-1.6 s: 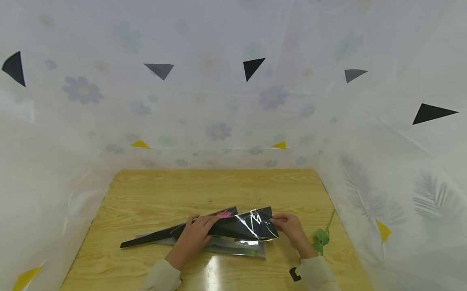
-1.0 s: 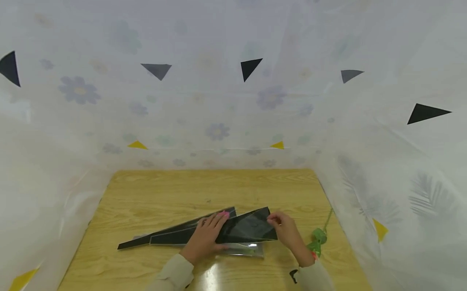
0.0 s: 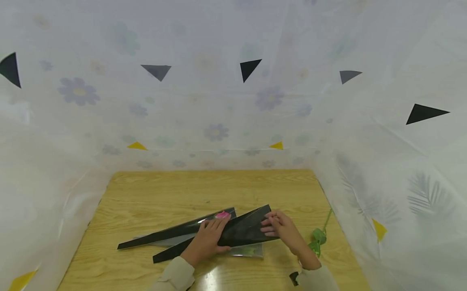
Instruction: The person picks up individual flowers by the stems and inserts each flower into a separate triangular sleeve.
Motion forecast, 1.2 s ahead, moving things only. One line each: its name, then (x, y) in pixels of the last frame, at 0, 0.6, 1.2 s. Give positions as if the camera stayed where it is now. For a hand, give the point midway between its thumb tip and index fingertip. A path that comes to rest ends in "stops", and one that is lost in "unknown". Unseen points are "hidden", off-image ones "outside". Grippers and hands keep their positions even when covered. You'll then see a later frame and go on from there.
right hand: (269, 218) (261, 227) unknown

